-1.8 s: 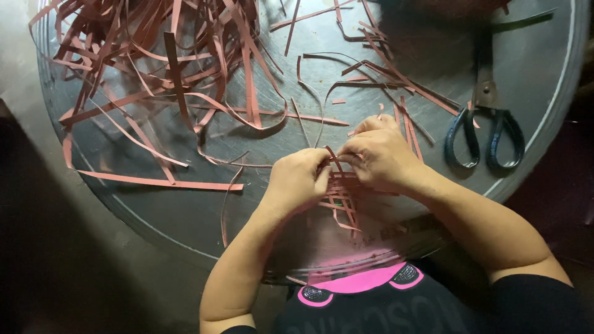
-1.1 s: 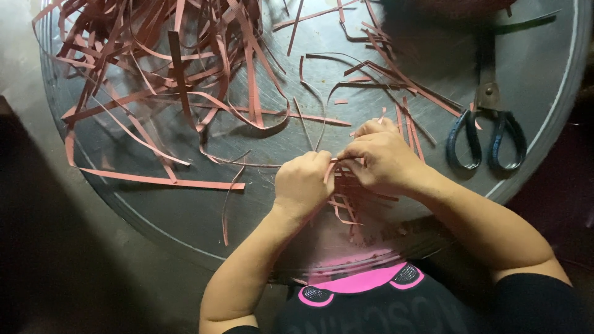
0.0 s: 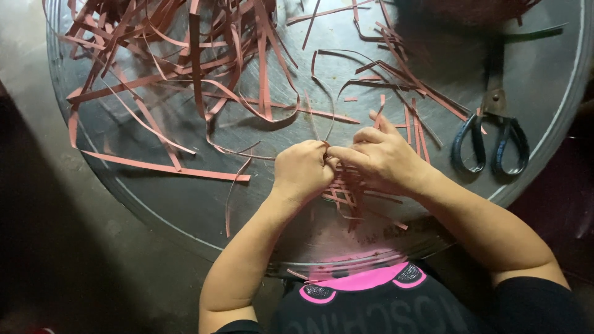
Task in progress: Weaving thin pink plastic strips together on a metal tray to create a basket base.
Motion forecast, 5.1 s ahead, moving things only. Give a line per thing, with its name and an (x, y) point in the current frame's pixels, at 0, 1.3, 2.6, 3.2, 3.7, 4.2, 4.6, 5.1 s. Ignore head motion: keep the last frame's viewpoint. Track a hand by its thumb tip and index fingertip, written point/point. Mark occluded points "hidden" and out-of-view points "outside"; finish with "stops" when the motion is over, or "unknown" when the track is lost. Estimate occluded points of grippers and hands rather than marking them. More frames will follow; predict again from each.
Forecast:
left hand: (329, 158)/(323, 160) (329, 160)/(326, 159) (343, 163)/(341, 158) (340, 166)/(340, 157) (344, 168)/(345, 163) (342, 168)/(344, 164) (336, 156)/(339, 149) (334, 156)/(336, 151)
right hand: (345, 157)/(329, 150) (349, 153)/(333, 144) (355, 158)/(357, 153) (348, 155)/(351, 152) (358, 171)/(352, 161) (367, 143)/(362, 141) (378, 109)/(373, 123) (362, 146)/(355, 147)

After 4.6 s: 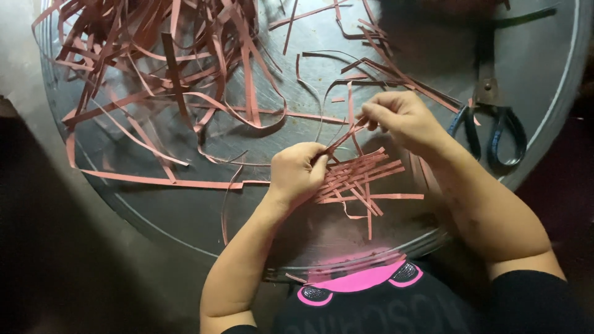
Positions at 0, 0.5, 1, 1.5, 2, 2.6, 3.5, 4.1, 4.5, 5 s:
right hand: (363, 109)/(360, 123) (348, 148)/(340, 150) (351, 158)/(346, 157) (353, 161)/(355, 155) (347, 154)/(348, 151) (377, 137)/(388, 133) (360, 148)/(363, 150) (356, 149)/(358, 150) (352, 151)/(357, 154) (351, 152)/(352, 154)

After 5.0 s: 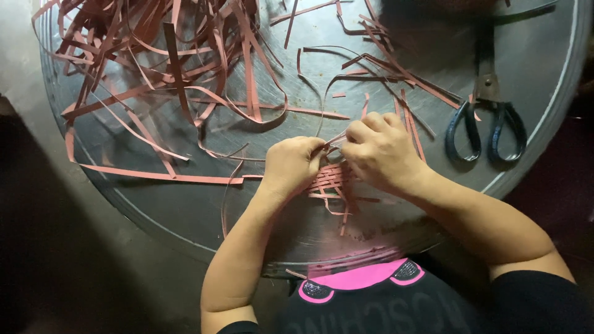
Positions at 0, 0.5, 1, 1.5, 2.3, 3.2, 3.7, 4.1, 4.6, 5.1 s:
woven pink strip basket base: (335, 173) (332, 175) (331, 178) (330, 181) (335, 186) (341, 187) (345, 189) (345, 188) (346, 186) (344, 184)
left hand: (323, 153)/(327, 146) (323, 153)/(326, 147) (323, 157)/(326, 153) (319, 160)/(329, 150) (323, 162)/(328, 160) (331, 167)/(334, 163) (331, 170)/(336, 165) (333, 166)/(337, 163) (336, 167)/(349, 152) (334, 165)/(345, 150)
right hand: (350, 148)/(352, 151) (349, 148)/(347, 149) (338, 146)/(338, 147) (339, 149)/(334, 148) (342, 156)/(335, 155) (351, 160)/(344, 154) (353, 156)/(350, 156) (353, 151)/(348, 151) (359, 152)/(366, 155) (355, 149)/(350, 157)

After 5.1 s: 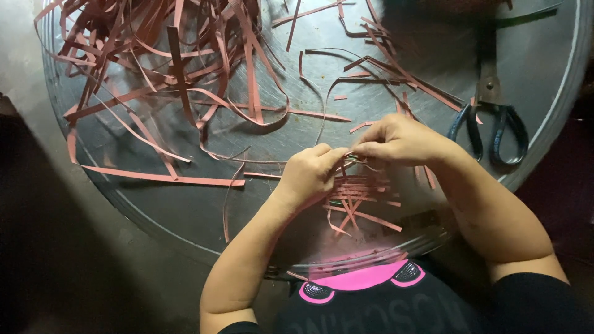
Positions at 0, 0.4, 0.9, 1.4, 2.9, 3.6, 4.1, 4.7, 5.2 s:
left hand: (338, 167)/(348, 152) (335, 160)/(342, 148) (340, 166)/(344, 158) (340, 163)/(344, 159) (338, 161)/(345, 151) (336, 152)/(339, 149) stops
right hand: (359, 151)/(354, 159) (354, 152)/(349, 148) (358, 150)/(355, 152) (359, 144)/(358, 142) (378, 125)/(362, 124) (366, 157)/(361, 153) (369, 181)/(361, 175) (366, 148)/(367, 147) (371, 149)/(371, 144)

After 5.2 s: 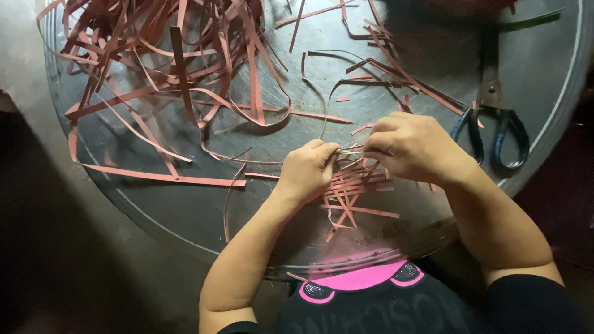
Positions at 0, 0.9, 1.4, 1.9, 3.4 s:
woven pink strip basket base: (347, 180) (357, 188) (355, 189) (357, 189) (351, 186)
left hand: (336, 158)/(339, 150) (340, 169)/(353, 156) (340, 167)/(352, 152) (340, 169)/(358, 153) (336, 163)/(346, 152)
right hand: (369, 152)/(369, 147) (360, 151)/(364, 150) (361, 147)/(364, 150) (363, 157)/(363, 160) (354, 164)/(358, 163)

